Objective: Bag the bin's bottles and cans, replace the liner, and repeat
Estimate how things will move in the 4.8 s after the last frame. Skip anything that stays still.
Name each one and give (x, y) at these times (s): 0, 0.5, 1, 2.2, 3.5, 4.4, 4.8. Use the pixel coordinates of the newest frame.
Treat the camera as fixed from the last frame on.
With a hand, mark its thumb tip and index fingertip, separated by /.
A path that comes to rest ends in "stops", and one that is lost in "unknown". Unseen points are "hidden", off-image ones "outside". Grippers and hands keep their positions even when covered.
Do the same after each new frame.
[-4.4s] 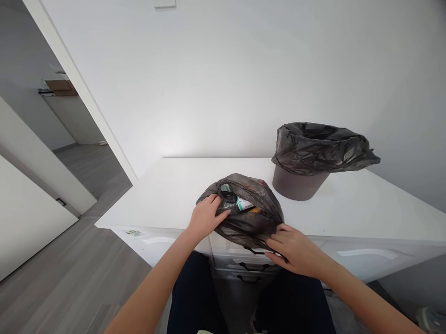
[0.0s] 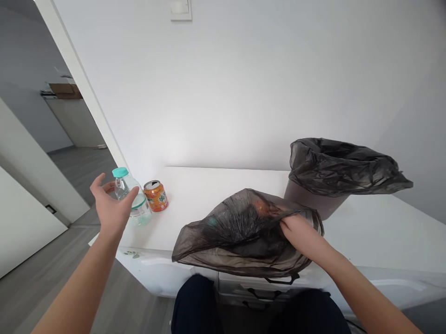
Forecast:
black plastic trash bag: (240, 237) (258, 231) (249, 224) (268, 224) (243, 231) (251, 236) (251, 236)
orange soda can: hidden hidden (274, 219) (261, 237) (274, 220) (177, 205) (173, 210)
clear bottle with teal cap: hidden hidden hidden (227, 214) (220, 206) (150, 207) (150, 212)
left hand: (140, 186)/(105, 172) (225, 239)/(227, 219) (243, 221)/(249, 220) (237, 201)/(235, 206) (225, 209)/(228, 190) (146, 184)/(145, 171) (147, 188)/(146, 177)

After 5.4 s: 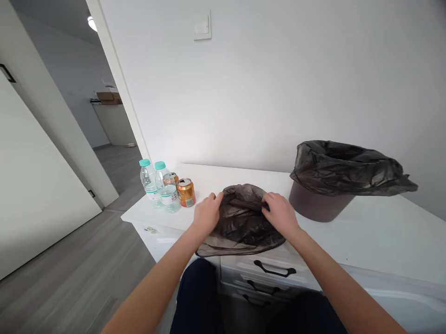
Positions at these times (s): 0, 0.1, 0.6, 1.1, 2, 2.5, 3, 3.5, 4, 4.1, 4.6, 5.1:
black plastic trash bag: (241, 221) (246, 221) (260, 199) (273, 184) (268, 218) (259, 220) (258, 223) (254, 224) (250, 223) (251, 224) (248, 225) (256, 221)
left hand: (218, 210)/(222, 196) (206, 198)/(211, 192) (192, 166)/(195, 165) (194, 193)/(215, 187) (242, 210)/(247, 198) (262, 212)/(258, 197) (254, 196)/(255, 190) (253, 195)/(249, 185) (230, 198)/(228, 189) (238, 196)/(237, 187) (333, 315)/(342, 311) (321, 261)/(334, 251)
right hand: (266, 207)/(262, 206) (288, 203)/(283, 203) (344, 202)/(337, 196) (360, 238)/(332, 214) (311, 236)/(299, 216) (253, 186)/(251, 178) (255, 189)/(253, 183) (254, 190)/(255, 183) (254, 190)/(255, 184) (254, 192)/(255, 184) (257, 188)/(255, 183) (362, 253)/(338, 232)

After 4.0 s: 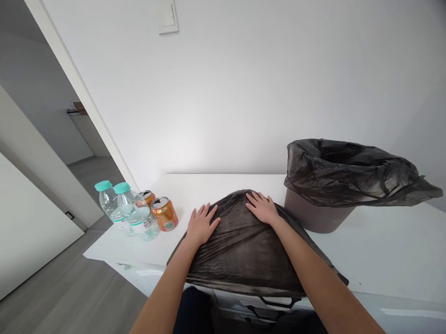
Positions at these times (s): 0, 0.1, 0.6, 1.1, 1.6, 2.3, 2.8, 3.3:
black plastic trash bag: (244, 246) (245, 247) (242, 245) (250, 247) (244, 249) (216, 251) stops
left hand: (219, 216)/(216, 205) (227, 215)/(226, 203) outside (333, 299)/(348, 285) (327, 281)/(334, 276) (173, 259)/(172, 242) (236, 225)/(238, 214) (234, 232)/(228, 216)
right hand: (246, 203)/(247, 194) (247, 204)/(247, 194) (250, 199)/(248, 193) (393, 305)/(352, 263) outside/(422, 333) (237, 211)/(233, 200) (231, 215)/(228, 205) (233, 211)/(231, 202)

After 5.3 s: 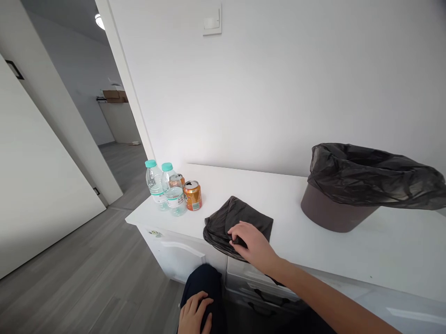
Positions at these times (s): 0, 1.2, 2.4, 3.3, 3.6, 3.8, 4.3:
black plastic trash bag: (237, 227) (238, 232) (236, 228) (231, 220) (230, 220) (231, 219) (234, 219)
left hand: (210, 313)/(214, 303) (209, 311)/(215, 300) (219, 234)/(221, 226) (229, 222)/(227, 211) (227, 222)/(223, 211) (228, 221)/(224, 210) (231, 221)/(227, 209)
right hand: (233, 241)/(235, 243) (221, 231)/(226, 211) (260, 219)/(256, 215) (230, 214)/(223, 209) (227, 216)/(222, 208) (228, 216)/(223, 208) (231, 216)/(226, 207)

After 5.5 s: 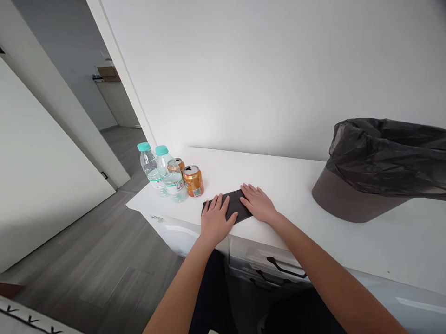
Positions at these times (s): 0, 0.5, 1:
left hand: (236, 213)/(228, 198) (239, 203)/(234, 190) (246, 205)/(241, 194)
right hand: (241, 198)/(240, 187) (258, 186)/(254, 176) (247, 197)/(244, 187)

